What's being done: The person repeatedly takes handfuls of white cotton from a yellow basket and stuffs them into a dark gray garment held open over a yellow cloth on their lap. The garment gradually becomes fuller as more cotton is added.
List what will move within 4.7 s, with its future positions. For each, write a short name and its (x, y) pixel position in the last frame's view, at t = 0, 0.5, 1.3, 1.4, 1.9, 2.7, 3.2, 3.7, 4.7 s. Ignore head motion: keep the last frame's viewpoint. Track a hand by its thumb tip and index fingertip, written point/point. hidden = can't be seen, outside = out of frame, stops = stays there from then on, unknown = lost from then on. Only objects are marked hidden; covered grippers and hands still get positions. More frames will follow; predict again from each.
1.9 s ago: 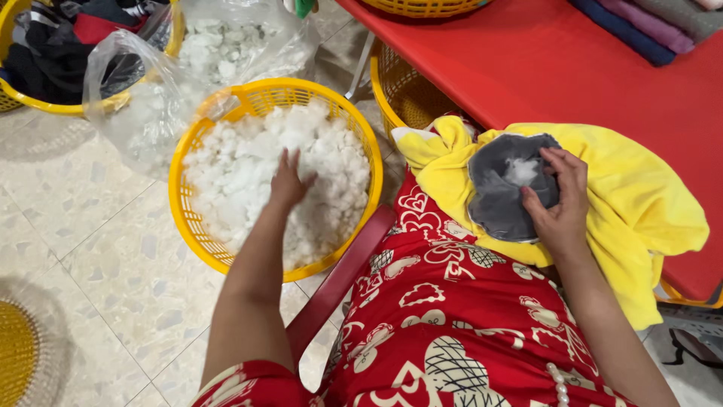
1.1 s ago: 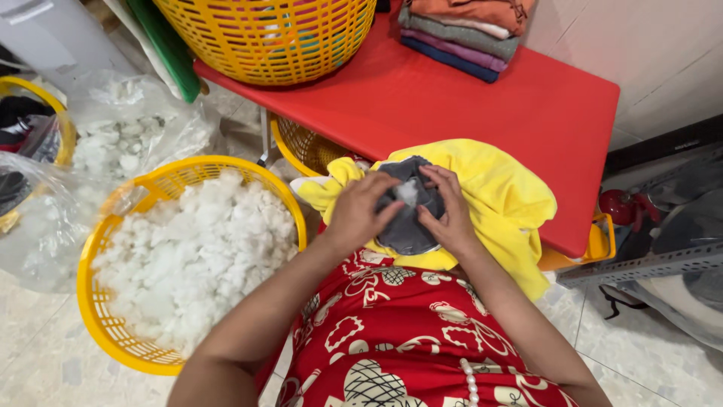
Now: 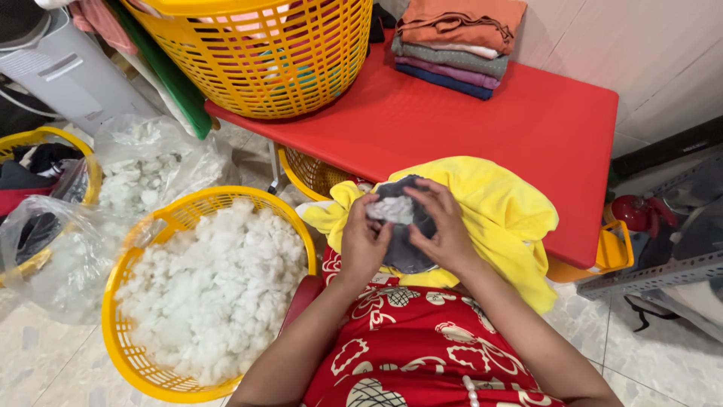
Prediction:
yellow plush fabric with dark gray patch: (423, 227) (425, 226) (438, 216) (436, 216) (423, 232) stops
white cotton tuft: hidden hidden hidden hidden (407, 211) (363, 185) (362, 189) (390, 210) (379, 192)
left hand: (392, 222)/(375, 190) (392, 210)/(375, 181) (247, 298)/(245, 291) (247, 301)/(242, 294) (342, 221)/(338, 205) (351, 187)/(351, 188) (351, 191)/(346, 194) (389, 214)/(393, 198) (369, 200)/(368, 200)
right hand: (411, 229)/(407, 191) (387, 241)/(391, 181) (400, 232)/(390, 199) (400, 234)/(389, 200) (417, 221)/(420, 180) (415, 221)/(411, 185) (409, 218)/(406, 193) (420, 214)/(417, 208) (408, 223)/(411, 186)

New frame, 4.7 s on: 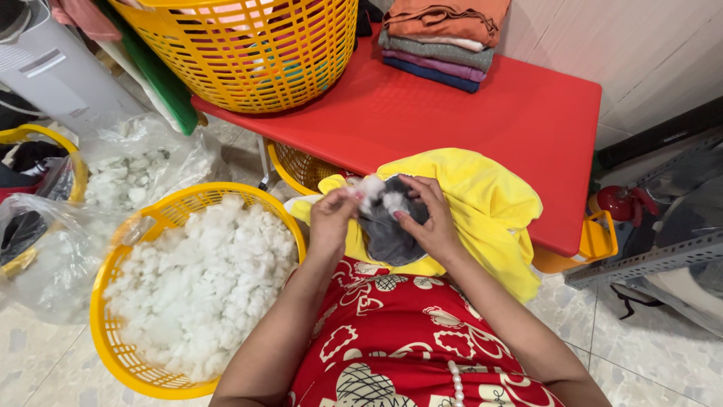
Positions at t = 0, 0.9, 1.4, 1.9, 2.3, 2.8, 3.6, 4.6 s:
white cotton tuft: (368, 188) (388, 201) (357, 205) (363, 212) (356, 197) (367, 213) stops
left hand: (359, 196)/(358, 196) (378, 206)/(381, 190) (370, 206)/(375, 193) (378, 213)/(380, 198) (370, 198)/(370, 190) (373, 219)/(382, 206) (368, 218)/(379, 204) (377, 212)/(372, 200)
right hand: (396, 217)/(400, 180) (407, 200)/(418, 194) (395, 222)/(390, 193) (421, 190)/(417, 183) (394, 211)/(396, 179) (402, 224)/(393, 198) (427, 190)/(423, 183) (385, 224)/(387, 203)

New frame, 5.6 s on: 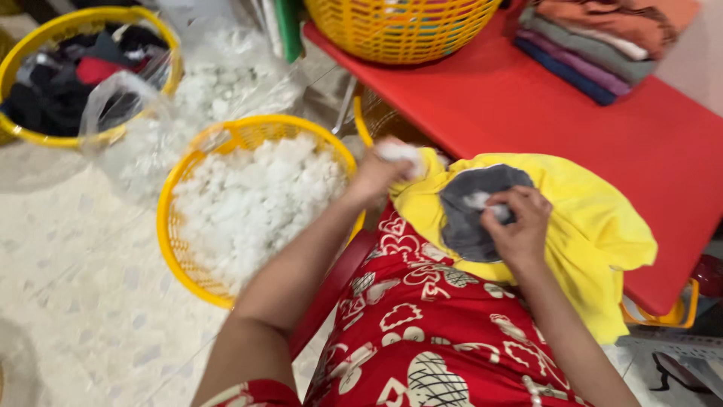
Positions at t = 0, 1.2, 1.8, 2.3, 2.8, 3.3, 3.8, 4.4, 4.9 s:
white cotton tuft: (483, 203) (494, 196) (471, 199) (470, 191) (453, 215) (445, 216) (454, 211) (427, 175) hidden
white cotton tuft: hidden hidden hidden hidden hidden hidden hidden (480, 207) (495, 199)
left hand: (409, 164)/(408, 151) (400, 187)/(403, 156) (458, 196)/(459, 190) (456, 184)/(467, 174) (455, 224)/(470, 214) (454, 213)/(461, 205) (475, 221)/(471, 208) (430, 169)/(430, 171) (303, 240)/(294, 216)
right hand: (486, 213)/(492, 204) (498, 205)/(514, 186) (482, 213)/(490, 203) (482, 196)/(488, 181) (493, 233)/(496, 210) (490, 215)/(492, 202) (484, 222)/(491, 192) (491, 218)/(497, 208) (506, 210)/(508, 202)

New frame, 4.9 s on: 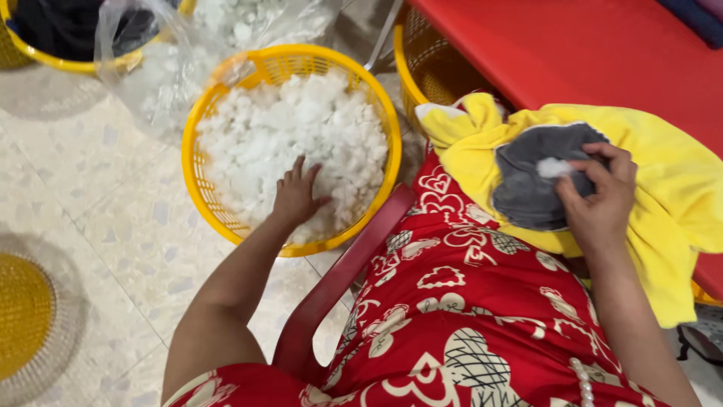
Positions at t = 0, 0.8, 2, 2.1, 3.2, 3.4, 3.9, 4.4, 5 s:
yellow plush fabric with dark gray patch: (568, 189) (566, 193) (577, 204) (572, 199) (596, 196) (583, 198) (581, 195) (581, 198) (588, 195)
white cotton tuft: (554, 168) (554, 174) (570, 200) (564, 194) (573, 179) (573, 181) (536, 156) (537, 187) (552, 178)
left hand: (327, 197)/(319, 171) (352, 187)/(341, 149) (336, 162)/(328, 152) (343, 158)/(335, 147) (574, 206)/(580, 168) (569, 185)/(565, 175) (534, 146)/(533, 143) (532, 184)/(556, 177) (567, 197)/(575, 169)
right hand: (565, 182)/(570, 174) (563, 185)/(568, 177) (565, 205)/(579, 194) (562, 198)/(574, 186) (573, 194)/(587, 177) (566, 199)/(579, 177) (565, 197)/(579, 172) (568, 216)/(581, 190) (590, 189)/(593, 179)

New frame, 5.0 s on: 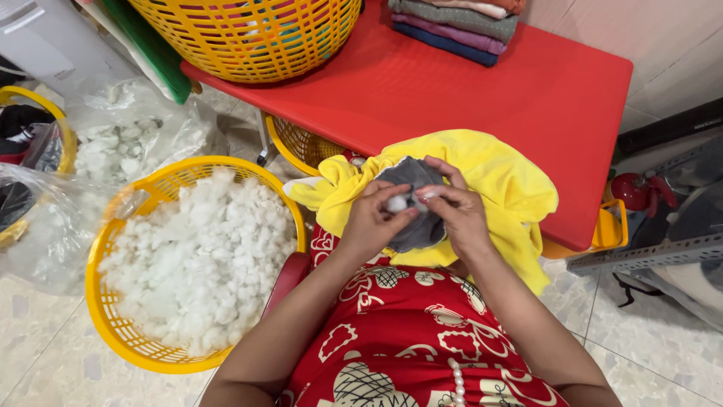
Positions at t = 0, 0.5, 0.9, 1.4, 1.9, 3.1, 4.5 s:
white cotton tuft: (396, 203) (399, 196) (395, 199) (345, 177) (214, 180) hidden hidden
white cotton tuft: hidden hidden hidden (415, 200) (415, 200) (396, 193) (379, 186)
left hand: (412, 214)/(410, 191) (391, 198)/(392, 194) (409, 204)/(404, 204) (336, 170)/(336, 172) (221, 166)/(199, 157) (383, 197)/(381, 194) (377, 193)/(380, 175)
right hand: (423, 202)/(420, 195) (411, 218)/(408, 190) (413, 216)/(410, 189) (422, 214)/(416, 192) (421, 213)/(418, 190) (420, 210)/(422, 179) (410, 216)/(411, 192)

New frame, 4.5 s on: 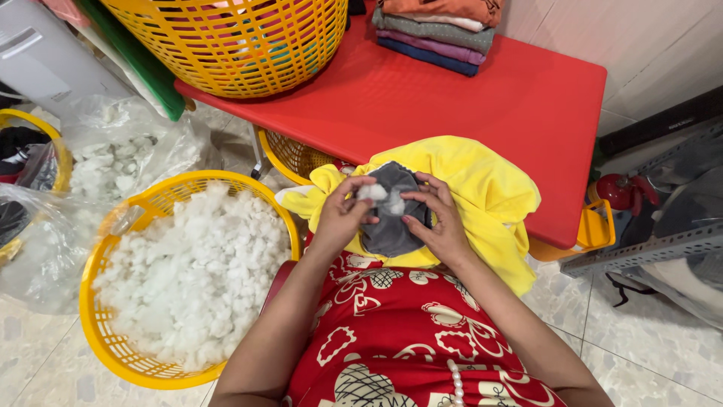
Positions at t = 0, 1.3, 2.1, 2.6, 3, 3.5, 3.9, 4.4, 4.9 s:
white cotton tuft: (373, 193) (399, 215) (354, 198) (380, 209) (392, 211) (371, 209) (391, 215) (362, 204) (363, 207)
left hand: (370, 201)/(373, 183) (406, 223)/(407, 212) (372, 198)/(373, 187) (399, 213)/(394, 197) (409, 212)/(405, 208) (396, 210)/(387, 196) (406, 215)/(401, 202) (376, 200)/(380, 199) (386, 205)/(386, 200)
right hand: (403, 221)/(403, 199) (415, 217)/(411, 208) (410, 224)/(414, 186) (415, 220)/(412, 191) (416, 220)/(416, 199) (415, 220)/(417, 201) (415, 218)/(415, 206) (411, 219)/(412, 199) (398, 247)/(387, 219)

